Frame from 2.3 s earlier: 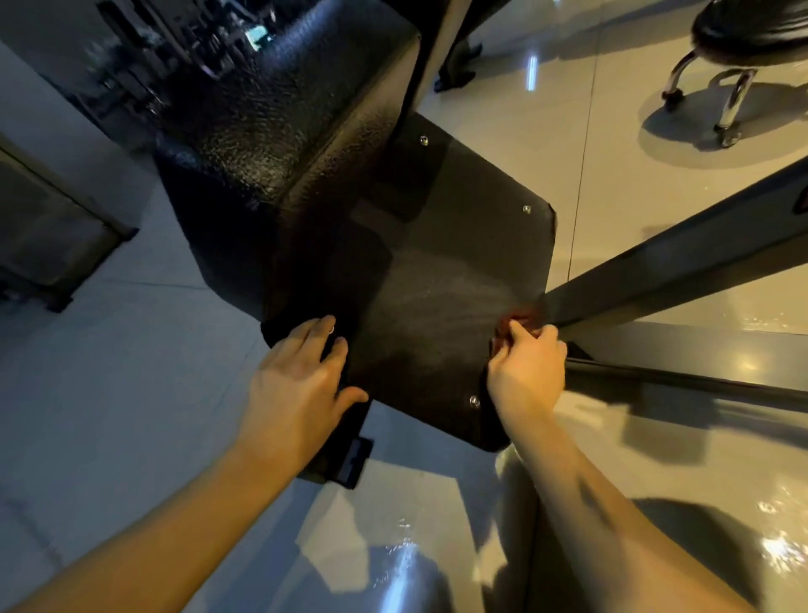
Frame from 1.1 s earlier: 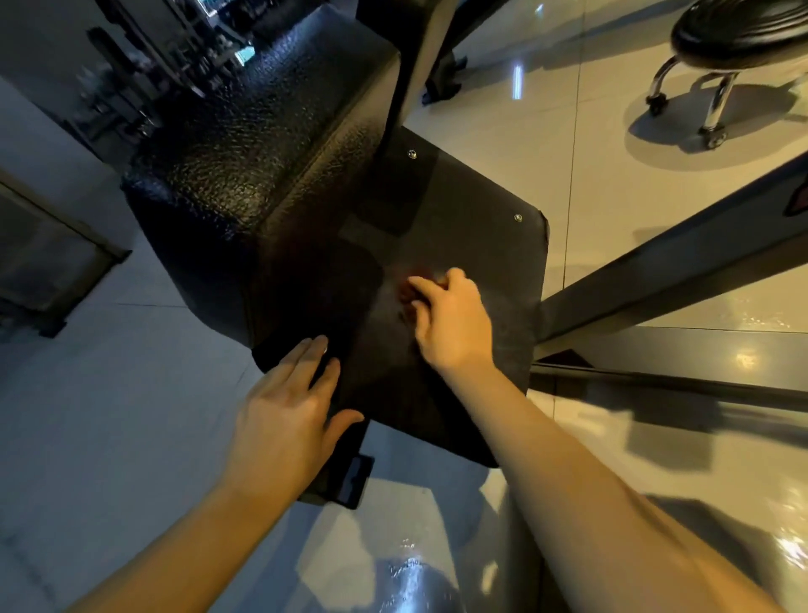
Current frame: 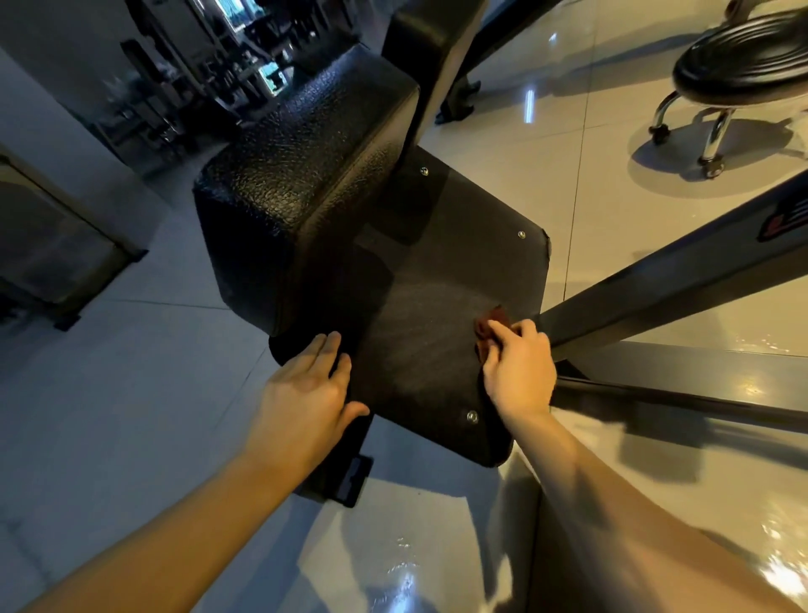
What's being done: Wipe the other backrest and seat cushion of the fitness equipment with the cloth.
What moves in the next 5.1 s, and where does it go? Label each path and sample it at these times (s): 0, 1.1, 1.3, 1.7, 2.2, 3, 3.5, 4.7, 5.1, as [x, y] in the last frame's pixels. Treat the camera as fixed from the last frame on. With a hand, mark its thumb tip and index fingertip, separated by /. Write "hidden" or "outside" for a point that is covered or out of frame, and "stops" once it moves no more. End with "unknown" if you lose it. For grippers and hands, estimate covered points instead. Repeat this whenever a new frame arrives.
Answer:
dark red cloth: [492, 330] [493, 395] [492, 387] [440, 359] [434, 359] [390, 324] [407, 317] [439, 310] [464, 340]
left hand: [350, 423]/[331, 371] [349, 422]/[331, 370] [349, 418]/[331, 367] [350, 417]/[330, 367] [351, 422]/[333, 372] [340, 416]/[336, 352] stops
right hand: [491, 339]/[492, 320] [494, 404]/[499, 384] [494, 396]/[498, 379] [441, 375]/[441, 355] [434, 368]/[436, 349] [405, 335]/[398, 316] [418, 325]/[412, 308] [446, 313]/[442, 289] [477, 334]/[483, 303]

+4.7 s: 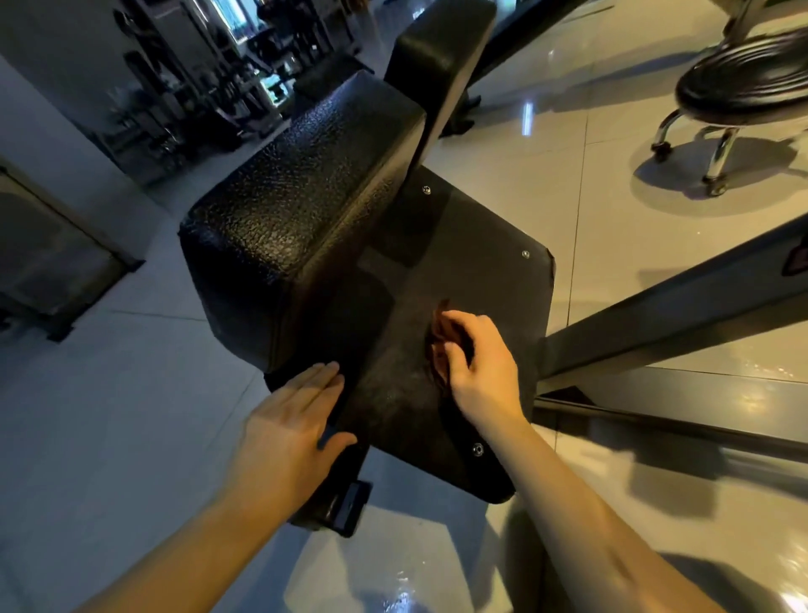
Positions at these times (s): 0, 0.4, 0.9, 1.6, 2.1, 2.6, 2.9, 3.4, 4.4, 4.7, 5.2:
dark red cloth: [441, 339] [466, 368] [497, 371] [429, 366] [458, 358] [475, 350] [441, 322] [442, 329] [499, 356] [490, 411] [461, 374]
left hand: [347, 444]/[337, 384] [347, 442]/[335, 384] [347, 443]/[336, 387] [344, 446]/[335, 383] [344, 450]/[335, 385] [345, 447]/[334, 383] [345, 448]/[336, 384] [347, 448]/[334, 384] [344, 451]/[331, 386] [343, 458]/[334, 387] [341, 463]/[333, 392]
right hand: [448, 341]/[444, 316] [481, 363]/[486, 329] [482, 405]/[496, 368] [422, 389]/[432, 350] [442, 362]/[466, 343] [468, 368]/[474, 345] [452, 349]/[445, 323] [456, 360]/[450, 332] [510, 385]/[506, 356] [490, 450]/[493, 421] [466, 408]/[462, 378]

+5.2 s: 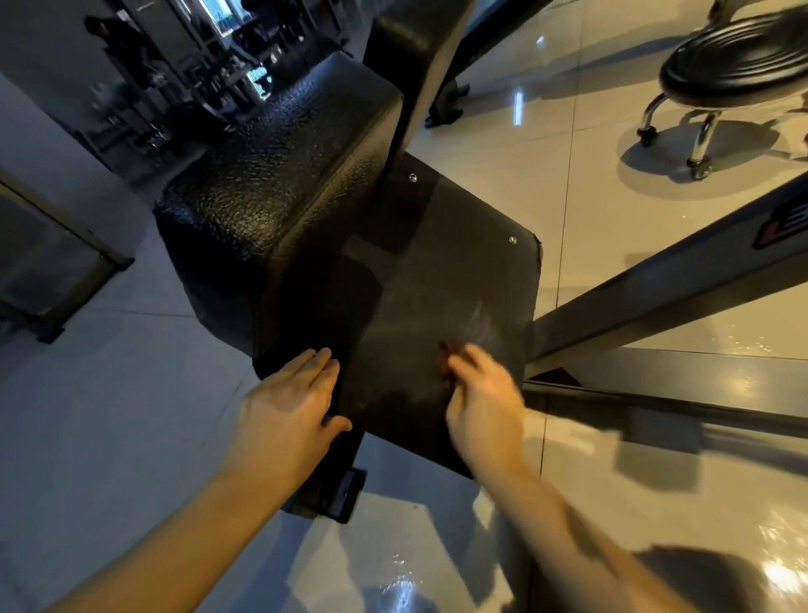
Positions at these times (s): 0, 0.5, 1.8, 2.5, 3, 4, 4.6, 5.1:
dark red cloth: [451, 356] [439, 339] [364, 356] [429, 286] [430, 283] [456, 330] [388, 380] [357, 388]
right hand: [456, 389]/[453, 360] [447, 364]/[440, 339] [398, 388]/[376, 356] [432, 311]/[428, 287] [431, 306]/[428, 283] [456, 360]/[455, 328] [413, 437]/[393, 391] [391, 438]/[366, 392]

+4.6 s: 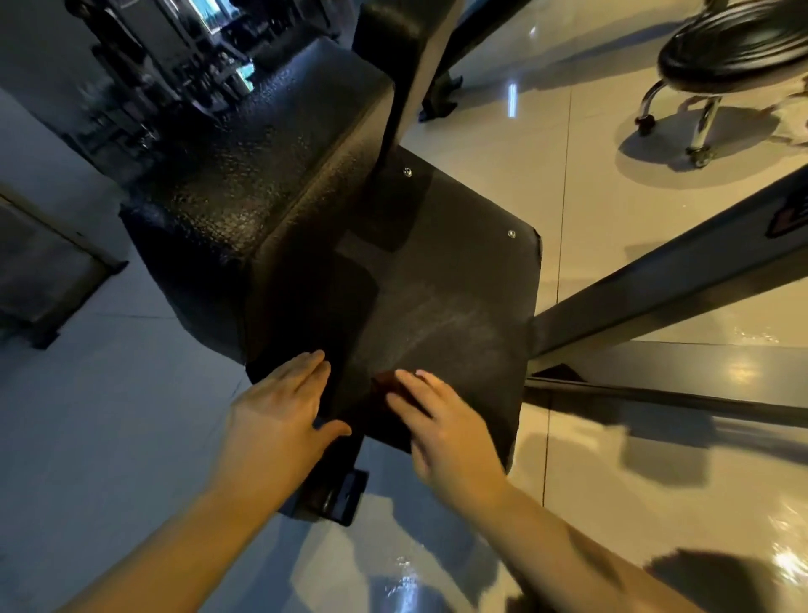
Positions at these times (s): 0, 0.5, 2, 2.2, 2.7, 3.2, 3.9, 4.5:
dark red cloth: [386, 384] [354, 393] [467, 306] [347, 317] [355, 357] [418, 312] [366, 324] [463, 315]
right hand: [414, 442]/[392, 395] [391, 444]/[364, 398] [479, 319]/[483, 299] [343, 333]/[337, 303] [366, 373]/[358, 339] [438, 330]/[432, 306] [370, 340]/[354, 312] [476, 329]/[472, 307]

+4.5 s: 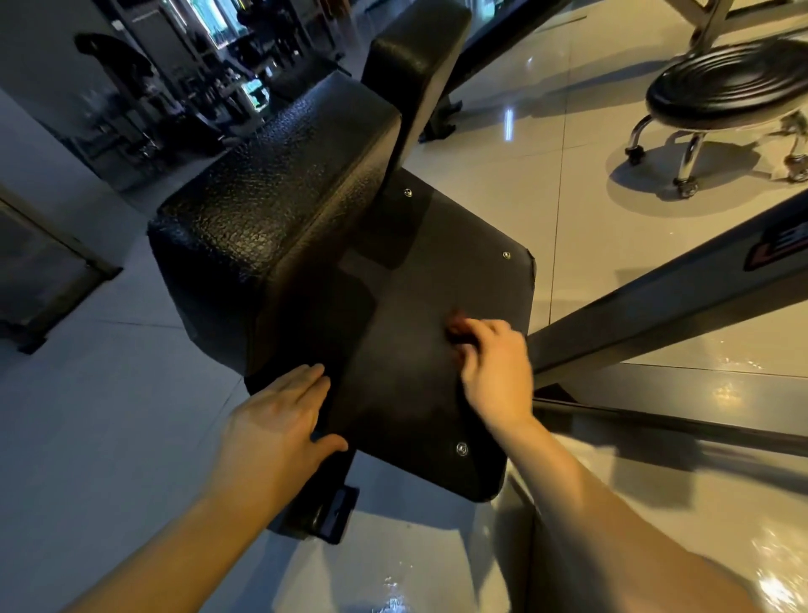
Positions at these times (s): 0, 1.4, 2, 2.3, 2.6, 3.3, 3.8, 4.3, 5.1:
dark red cloth: [458, 331] [476, 352] [412, 381] [472, 369] [421, 376] [494, 324] [484, 342] [461, 317] [482, 337]
left hand: [332, 465]/[316, 392] [332, 465]/[317, 394] [330, 461]/[316, 391] [329, 463]/[314, 392] [326, 470]/[314, 398] [326, 477]/[314, 400] [327, 477]/[314, 400] [328, 476]/[318, 399] [331, 480]/[321, 409]
right hand: [471, 346]/[467, 323] [485, 366]/[486, 343] [423, 407]/[421, 368] [480, 387]/[485, 360] [441, 399]/[434, 362] [491, 338]/[505, 317] [486, 346]/[502, 326] [467, 316]/[480, 290] [482, 359]/[486, 334]

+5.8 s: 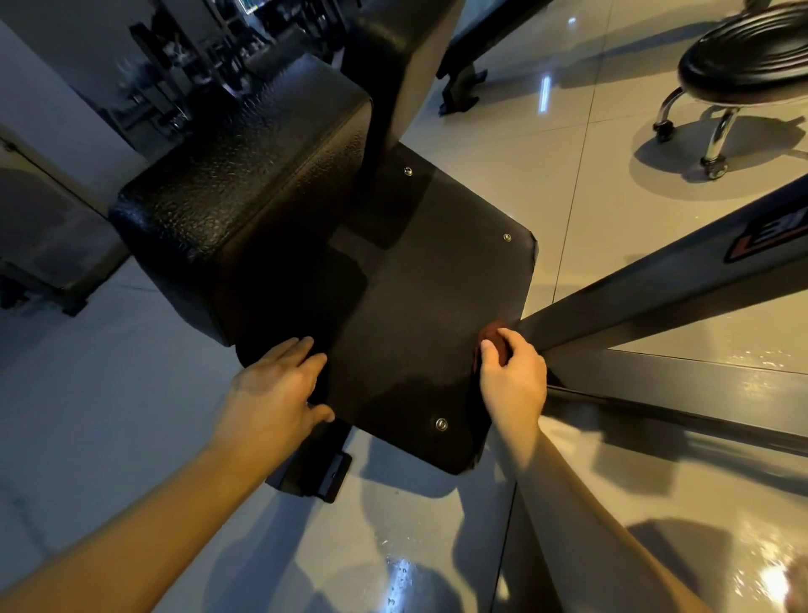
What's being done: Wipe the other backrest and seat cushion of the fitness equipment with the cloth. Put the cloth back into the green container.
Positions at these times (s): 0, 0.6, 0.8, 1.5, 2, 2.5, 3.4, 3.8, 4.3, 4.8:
dark red cloth: [492, 341] [471, 349] [394, 343] [376, 386] [514, 470] [770, 562] hidden hidden hidden hidden
left hand: [318, 441]/[310, 378] [321, 437]/[311, 372] [319, 447]/[311, 381] [312, 438]/[304, 368] [372, 495]/[348, 446] [720, 546]/[594, 386] unknown
right hand: [491, 339]/[506, 328] [476, 346]/[482, 329] [400, 341]/[396, 323] [385, 418]/[369, 391] [514, 448]/[503, 430] [798, 474]/[793, 468] unknown

